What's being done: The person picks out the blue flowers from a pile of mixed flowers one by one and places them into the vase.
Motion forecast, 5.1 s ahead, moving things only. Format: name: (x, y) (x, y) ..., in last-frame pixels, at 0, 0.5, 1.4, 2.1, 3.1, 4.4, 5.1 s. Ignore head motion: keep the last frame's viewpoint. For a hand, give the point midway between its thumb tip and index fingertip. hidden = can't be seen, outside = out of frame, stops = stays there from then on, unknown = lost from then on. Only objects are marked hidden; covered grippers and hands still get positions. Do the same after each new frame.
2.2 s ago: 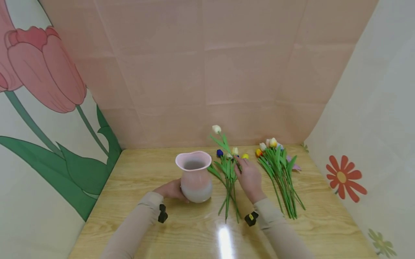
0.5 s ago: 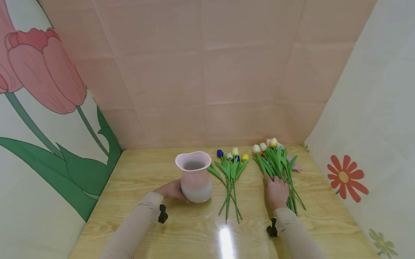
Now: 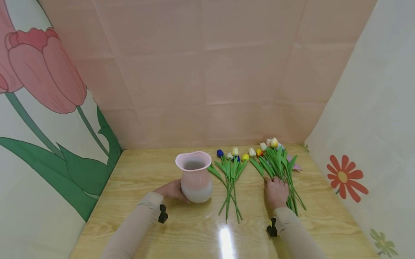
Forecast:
cream tulip: (233, 176) (233, 176) (234, 177) (235, 167) (267, 163) (268, 172) (266, 170)
right hand: (276, 181) (271, 171) (245, 182) (247, 169) (276, 165) (275, 175) (252, 166)

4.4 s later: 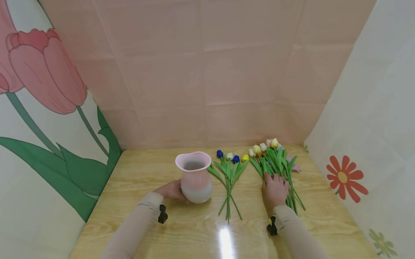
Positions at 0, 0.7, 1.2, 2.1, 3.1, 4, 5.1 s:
white tulip: (230, 178) (230, 178) (229, 177) (232, 178) (264, 154) (271, 168) (270, 168)
right hand: (274, 176) (252, 167) (240, 185) (247, 175) (275, 159) (281, 170) (273, 166)

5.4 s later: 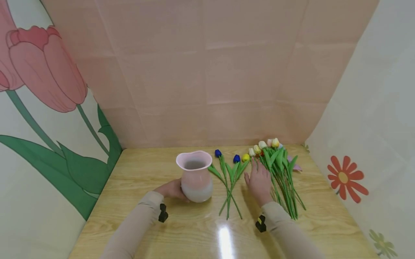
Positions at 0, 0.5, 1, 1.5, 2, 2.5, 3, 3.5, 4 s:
yellow tulip: (236, 179) (237, 177) (240, 179) (238, 178) (252, 161) (266, 160) (272, 165) stops
right hand: (260, 166) (244, 181) (244, 184) (248, 179) (263, 161) (276, 160) (282, 167) (284, 170) (282, 166)

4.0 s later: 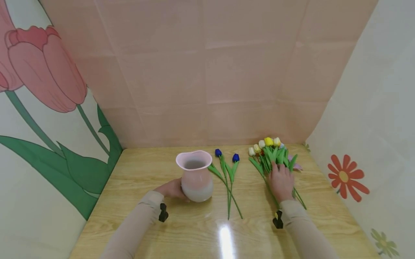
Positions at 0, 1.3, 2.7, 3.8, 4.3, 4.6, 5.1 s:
blue tulip: (226, 177) (225, 176) (234, 147) (228, 157) (228, 157) (226, 157) (218, 155)
right hand: (282, 165) (237, 184) (246, 159) (243, 170) (241, 169) (240, 171) (250, 158)

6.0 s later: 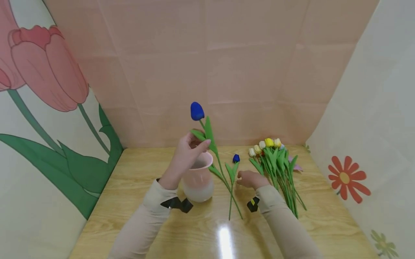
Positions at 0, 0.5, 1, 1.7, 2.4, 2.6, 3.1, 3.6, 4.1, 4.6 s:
blue tulip: (215, 150) (170, 122) (181, 136) (187, 153) (193, 160) (193, 160) (203, 164) stops
left hand: (218, 139) (173, 113) (188, 126) (197, 147) (201, 157) (203, 154) (189, 162) (193, 191) (199, 192) (199, 191)

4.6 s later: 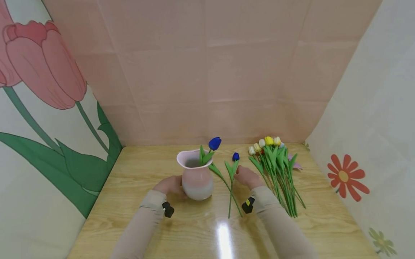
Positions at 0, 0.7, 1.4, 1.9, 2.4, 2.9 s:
blue tulip: (231, 180) (233, 180) (246, 150) (239, 148) (236, 151) (233, 151)
left hand: (199, 190) (198, 190) (198, 190) (198, 189) (197, 187) (187, 131)
right hand: (246, 175) (244, 184) (254, 152) (248, 148) (244, 153) (242, 154)

